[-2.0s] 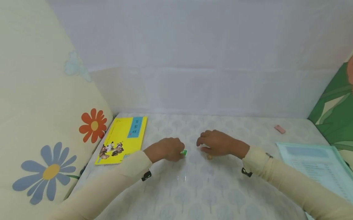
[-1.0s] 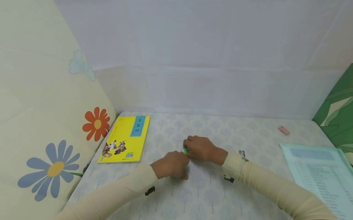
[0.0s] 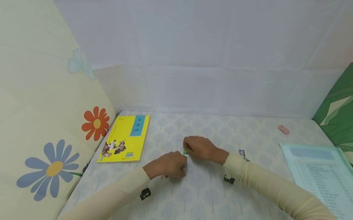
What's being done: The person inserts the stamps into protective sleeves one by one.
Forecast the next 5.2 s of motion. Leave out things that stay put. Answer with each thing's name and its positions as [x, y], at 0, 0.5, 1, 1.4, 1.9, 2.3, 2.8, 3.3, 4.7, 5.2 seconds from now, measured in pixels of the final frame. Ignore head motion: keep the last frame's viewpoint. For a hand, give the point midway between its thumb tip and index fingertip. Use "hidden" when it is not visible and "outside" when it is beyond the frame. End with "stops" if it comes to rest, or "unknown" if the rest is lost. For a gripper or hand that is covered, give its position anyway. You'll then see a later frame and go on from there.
green postage stamp: [185, 152] [186, 150] [192, 139] [198, 134] [199, 135] [199, 136] [199, 132] [196, 136] stops
clear plastic stamp sleeve: [184, 170] [185, 164] [186, 158] [186, 157] [185, 151] [185, 148] [186, 147] [189, 142] stops
left hand: [173, 172] [176, 167] [178, 158] [176, 153] [176, 147] [176, 145] [177, 141] stops
right hand: [173, 149] [174, 148] [181, 138] [188, 131] [190, 132] [190, 132] [191, 129] [187, 134] [187, 137] [187, 137]

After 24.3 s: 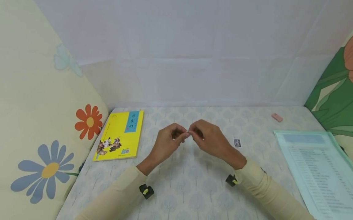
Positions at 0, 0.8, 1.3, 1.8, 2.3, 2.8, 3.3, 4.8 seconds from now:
green postage stamp: [189, 132] [188, 134] [186, 142] [184, 151] [185, 151] hidden hidden [186, 152]
clear plastic stamp sleeve: [188, 133] [187, 135] [186, 142] [184, 151] [185, 153] hidden hidden [185, 152]
left hand: [177, 133] [176, 134] [172, 138] [169, 146] [169, 148] [175, 149] [190, 161] [194, 162]
right hand: [178, 132] [178, 131] [176, 137] [174, 144] [176, 144] [189, 138] [194, 144] [194, 145]

